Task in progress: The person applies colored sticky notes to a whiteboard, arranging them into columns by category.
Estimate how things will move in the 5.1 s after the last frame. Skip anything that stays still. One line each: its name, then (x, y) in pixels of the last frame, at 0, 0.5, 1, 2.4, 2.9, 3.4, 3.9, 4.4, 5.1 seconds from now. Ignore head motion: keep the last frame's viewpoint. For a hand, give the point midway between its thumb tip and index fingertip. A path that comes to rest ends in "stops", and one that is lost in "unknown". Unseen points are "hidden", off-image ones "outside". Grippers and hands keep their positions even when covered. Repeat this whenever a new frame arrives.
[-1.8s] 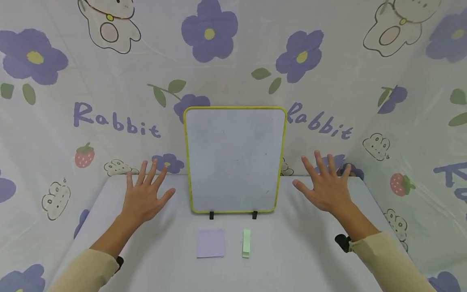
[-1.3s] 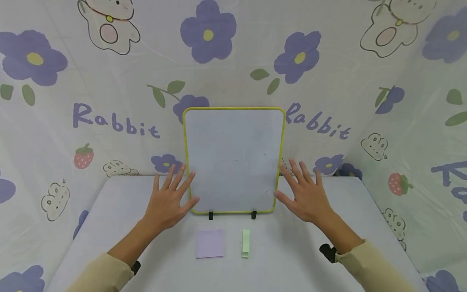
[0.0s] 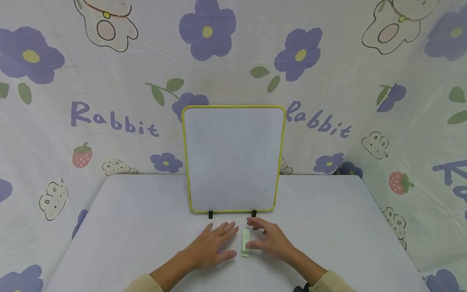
narrow green sticky note: (245, 241) (245, 241) (246, 242) (246, 238) (246, 235) (247, 237) (247, 232) (251, 214) (254, 186)
left hand: (241, 230) (243, 238) (243, 242) (246, 238) stops
right hand: (249, 223) (249, 232) (250, 231) (249, 227) (247, 225) (249, 223) (249, 217) (254, 205) (257, 181)

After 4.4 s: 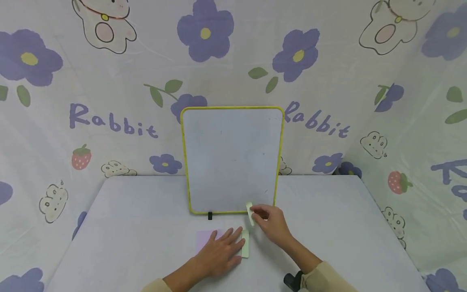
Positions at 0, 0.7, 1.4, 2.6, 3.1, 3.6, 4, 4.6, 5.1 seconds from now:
narrow green sticky note: (250, 215) (253, 187) (257, 159) (260, 147) stops
left hand: (246, 239) (248, 237) (248, 235) (255, 153) stops
right hand: (253, 206) (256, 181) (260, 158) (263, 146) (262, 146) (262, 147) (265, 145) (265, 147) (264, 149)

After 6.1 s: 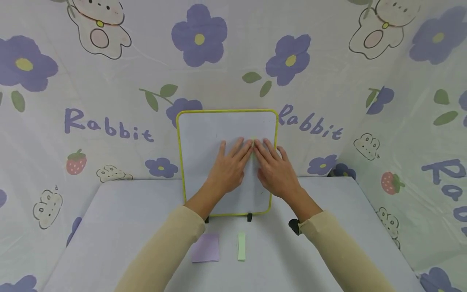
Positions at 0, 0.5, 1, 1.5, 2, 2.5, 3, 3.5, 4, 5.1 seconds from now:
narrow green sticky note: (242, 247) (242, 247) (242, 247) (242, 247) (242, 247) (242, 246) (243, 246) (244, 244) (246, 227) (251, 193)
left hand: (251, 157) (239, 182) (237, 209) (238, 232) (238, 240) (238, 240) (239, 240) stops
right hand: (259, 157) (260, 181) (251, 213) (247, 226) (245, 231) (246, 232) (248, 231) (249, 229) (252, 214) (257, 187)

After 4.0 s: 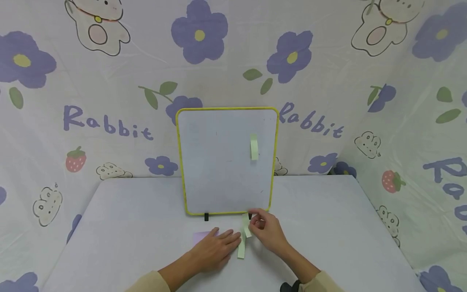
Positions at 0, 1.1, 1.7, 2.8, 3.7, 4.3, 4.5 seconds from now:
narrow green sticky note: (247, 225) (251, 191) (255, 178) (254, 178) stops
left hand: (241, 238) (242, 238) (242, 237) (248, 183) (249, 176) stops
right hand: (252, 212) (257, 186) (260, 174) stops

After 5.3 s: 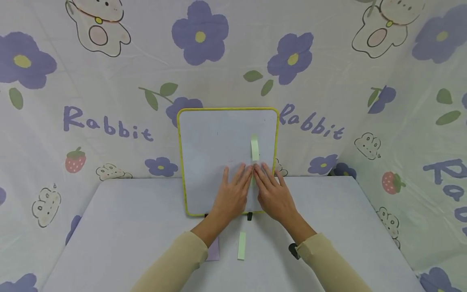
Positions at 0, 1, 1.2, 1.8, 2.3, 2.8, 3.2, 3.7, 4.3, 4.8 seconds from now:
square purple sticky note: (212, 249) (212, 249) (212, 249) (212, 249) (212, 249) (212, 249) (212, 249) (212, 249) (203, 247) (202, 244)
left hand: (252, 180) (252, 181) (252, 182) (238, 187) (215, 217) (207, 234) stops
right hand: (259, 177) (260, 179) (260, 179) (263, 187) (246, 209) (225, 229) (221, 237) (220, 239) (220, 239) (218, 235)

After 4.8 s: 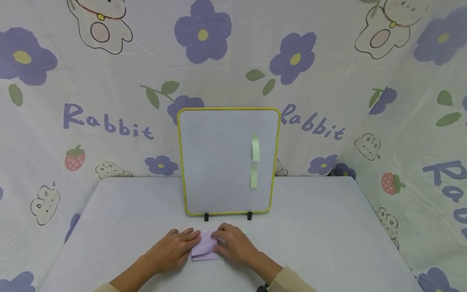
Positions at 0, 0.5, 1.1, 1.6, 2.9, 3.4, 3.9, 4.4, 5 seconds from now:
square purple sticky note: (204, 243) (204, 242) (203, 241) (203, 239) (203, 232) (210, 220) (215, 182) (215, 152) (213, 148)
left hand: (204, 234) (203, 234) (195, 240) (197, 243) (199, 243) stops
right hand: (218, 234) (218, 235) (217, 233) (217, 233) (217, 224) (222, 212) (229, 180) (228, 155) (227, 151)

